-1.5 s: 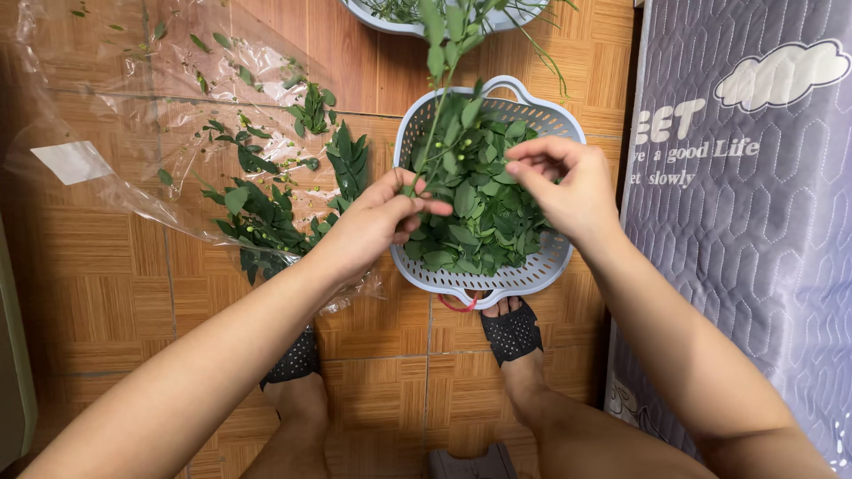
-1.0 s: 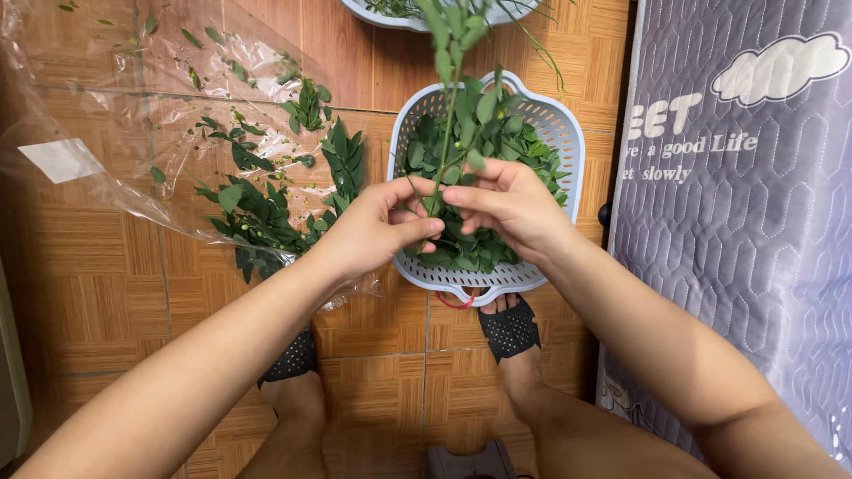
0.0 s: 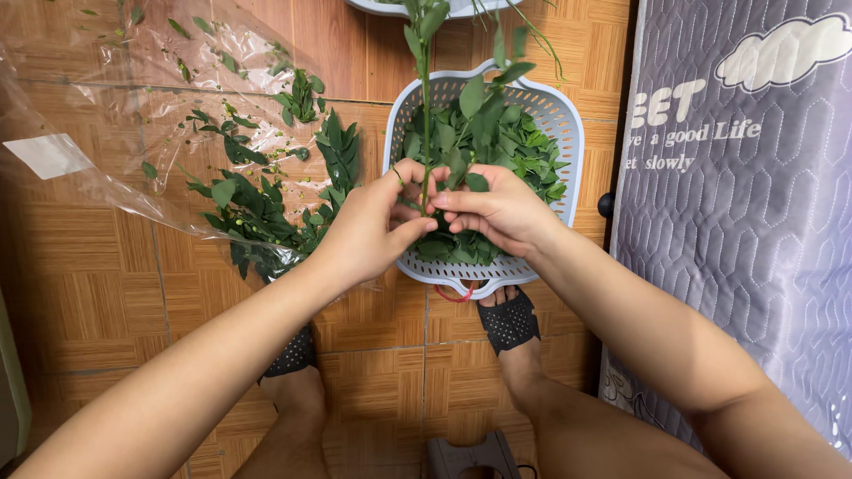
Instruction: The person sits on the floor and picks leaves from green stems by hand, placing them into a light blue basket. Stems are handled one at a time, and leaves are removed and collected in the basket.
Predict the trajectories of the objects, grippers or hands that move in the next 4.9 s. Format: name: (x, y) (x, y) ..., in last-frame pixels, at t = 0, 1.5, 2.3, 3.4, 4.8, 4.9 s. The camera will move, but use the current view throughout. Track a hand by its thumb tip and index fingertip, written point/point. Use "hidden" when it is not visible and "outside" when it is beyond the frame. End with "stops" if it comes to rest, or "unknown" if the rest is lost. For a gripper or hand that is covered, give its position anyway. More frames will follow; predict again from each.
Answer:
leafy green stem: (426, 109) (402, 111) (409, 107) (423, 109) (416, 111) (417, 110)
left hand: (432, 225)/(425, 189) (429, 225)/(419, 194) (430, 207)/(412, 204) (430, 216)/(416, 209) stops
right hand: (442, 196)/(435, 185) (480, 183)/(473, 142) (489, 177)/(487, 166) (499, 177)/(486, 139) (503, 193)/(502, 171) (503, 194)/(506, 179)

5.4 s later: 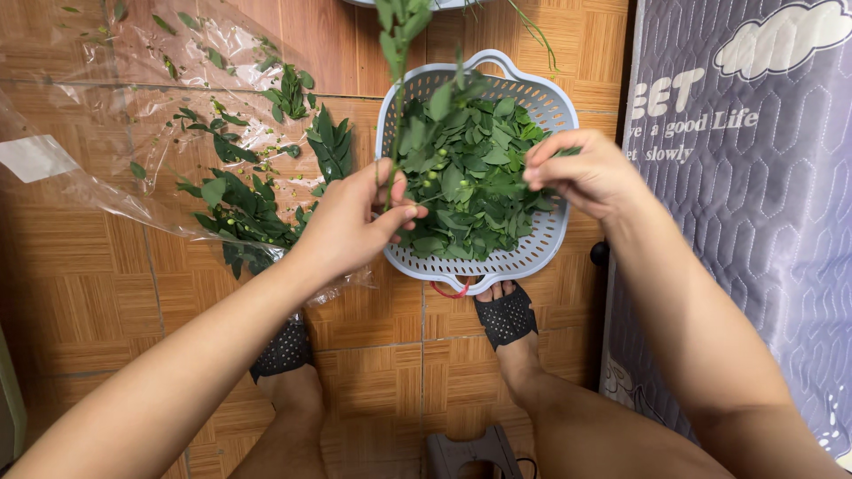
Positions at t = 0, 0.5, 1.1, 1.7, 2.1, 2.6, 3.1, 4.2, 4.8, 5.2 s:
leafy green stem: (399, 104) (396, 103) (362, 96) (375, 88) (372, 85) (362, 81) (355, 69) (354, 70) (357, 69) (359, 49)
left hand: (405, 207)/(394, 203) (407, 204)/(396, 202) (386, 200)/(371, 195) (390, 200)/(380, 193) (386, 198)/(376, 192) (385, 190)/(372, 186) (383, 186)/(368, 184) (383, 188)/(370, 185) (382, 186)/(370, 184) (388, 182)/(373, 182)
right hand: (534, 171)/(535, 159) (496, 178)/(492, 151) (532, 158)/(523, 139) (500, 145)/(498, 131) (498, 140)/(502, 134) (528, 128)/(522, 123) (517, 128)/(517, 130) (513, 130)/(500, 118) (506, 128)/(499, 124) (495, 34)/(492, 19)

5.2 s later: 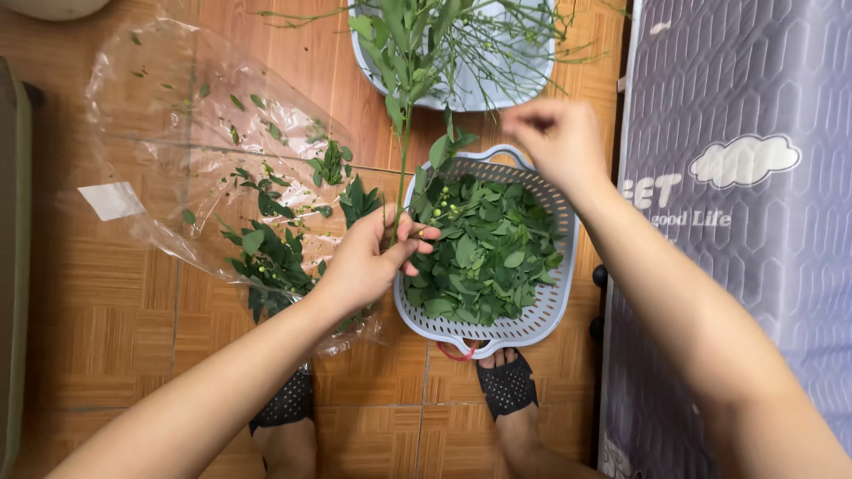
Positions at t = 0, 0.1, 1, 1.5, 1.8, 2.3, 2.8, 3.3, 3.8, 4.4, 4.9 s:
leafy green stem: (403, 133) (403, 127) (414, 123) (445, 154) (477, 174) (475, 190) (459, 196) (464, 196) (459, 184) stops
left hand: (415, 240)/(403, 239) (416, 238)/(404, 236) (434, 249)/(412, 245) (430, 238)/(453, 253) (431, 249)/(451, 267) (425, 262)/(439, 281) (429, 259)/(426, 289) (425, 258)/(422, 288) (421, 250)/(421, 283) (409, 254)/(410, 283) (414, 254)/(412, 286)
right hand: (510, 128)/(508, 117) (500, 97)/(495, 65) (495, 79)/(506, 84) (442, 239)/(439, 228) (473, 244)/(470, 237) (499, 243)/(494, 238) (506, 222)/(473, 214) (509, 240)/(506, 245) (527, 235)/(496, 220) (515, 281)/(495, 238) (533, 230)/(524, 223)

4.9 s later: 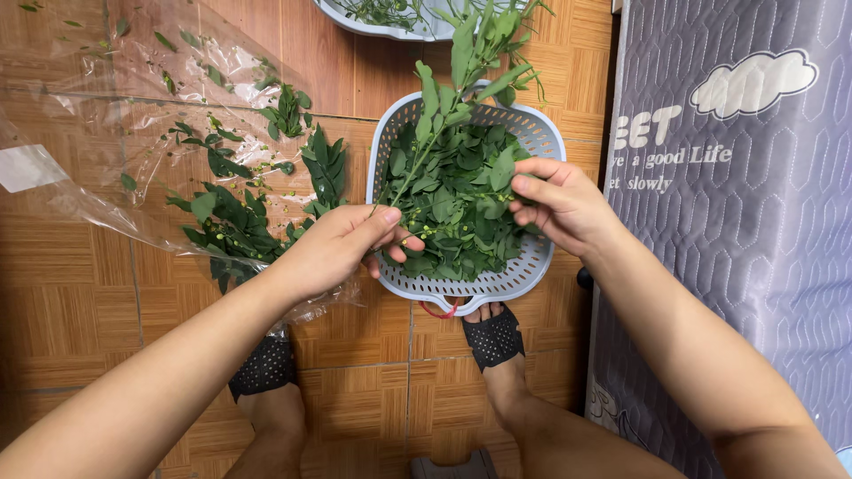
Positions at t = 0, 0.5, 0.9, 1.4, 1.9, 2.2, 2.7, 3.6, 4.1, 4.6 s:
leafy green stem: (439, 133) (452, 144) (453, 140) (423, 127) (439, 130) (422, 126) (411, 122) (409, 105) (434, 111) (468, 115)
left hand: (392, 212)/(392, 247) (396, 221)/(398, 252) (390, 220)/(404, 245) (375, 206)/(395, 244) (388, 208)/(406, 246) (377, 203)/(394, 241) (377, 206)/(381, 237) (386, 230)/(390, 209) (403, 229)/(397, 203) (413, 232)/(420, 198)
right hand: (522, 180)/(513, 173) (519, 184)/(515, 179) (542, 164)/(538, 162) (493, 216)/(486, 180) (493, 202)/(489, 196) (504, 201)/(516, 195) (481, 235)/(479, 220) (534, 54)/(537, 41) (479, 113)/(466, 99) (463, 154)/(449, 120)

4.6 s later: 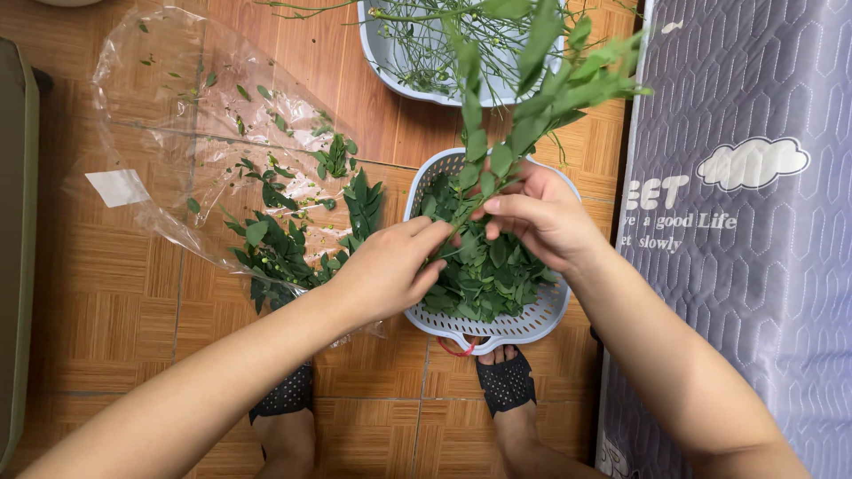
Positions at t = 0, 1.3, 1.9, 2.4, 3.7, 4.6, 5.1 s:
leafy green stem: (498, 170) (508, 178) (482, 174) (481, 179) (475, 181) (491, 220) (468, 210)
left hand: (442, 268)/(451, 238) (447, 242)/(444, 262) (421, 243)/(416, 261) (440, 242)/(430, 253) (418, 244)/(404, 246) (426, 257)/(423, 272) (398, 255)/(391, 269)
right hand: (491, 203)/(481, 173) (512, 211)/(518, 200) (540, 232)/(531, 211) (514, 227)/(507, 209) (551, 215)/(549, 203) (524, 218)/(525, 199) (534, 230)/(532, 210)

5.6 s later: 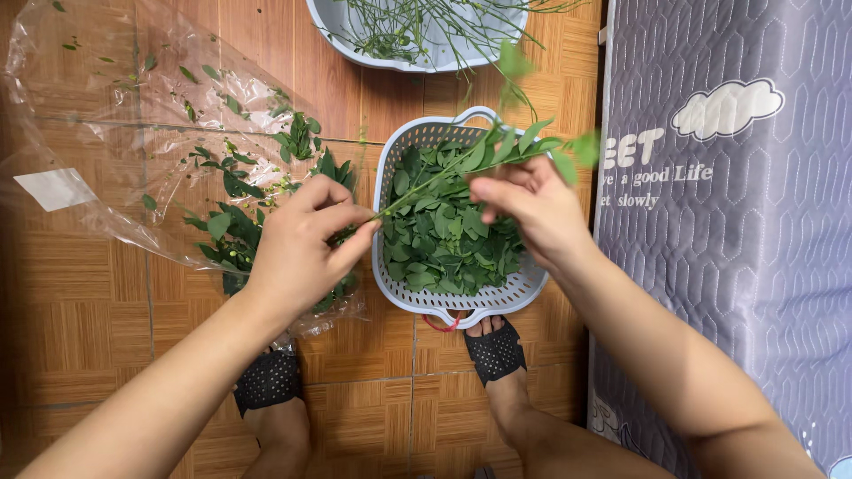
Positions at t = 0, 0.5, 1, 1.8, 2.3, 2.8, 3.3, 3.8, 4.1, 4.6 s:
leafy green stem: (439, 178) (422, 188) (413, 160) (420, 208) (420, 202) (418, 216) (333, 178) (340, 14) outside outside
left hand: (373, 229)/(368, 218) (348, 217)/(344, 211) (341, 215)/(336, 206) (338, 236)/(336, 229) (333, 248)/(334, 241) (339, 256)/(338, 253) (283, 233)/(282, 235) (358, 117)/(369, 123) outside (408, 2)/outside
right hand: (484, 184)/(486, 164) (509, 167)/(512, 156) (497, 196)/(491, 173) (519, 179)/(515, 161) (500, 206)/(487, 189) (512, 181)/(506, 174) (526, 208)/(517, 179) (500, 173)/(494, 138) (491, 59)/(498, 33) outside

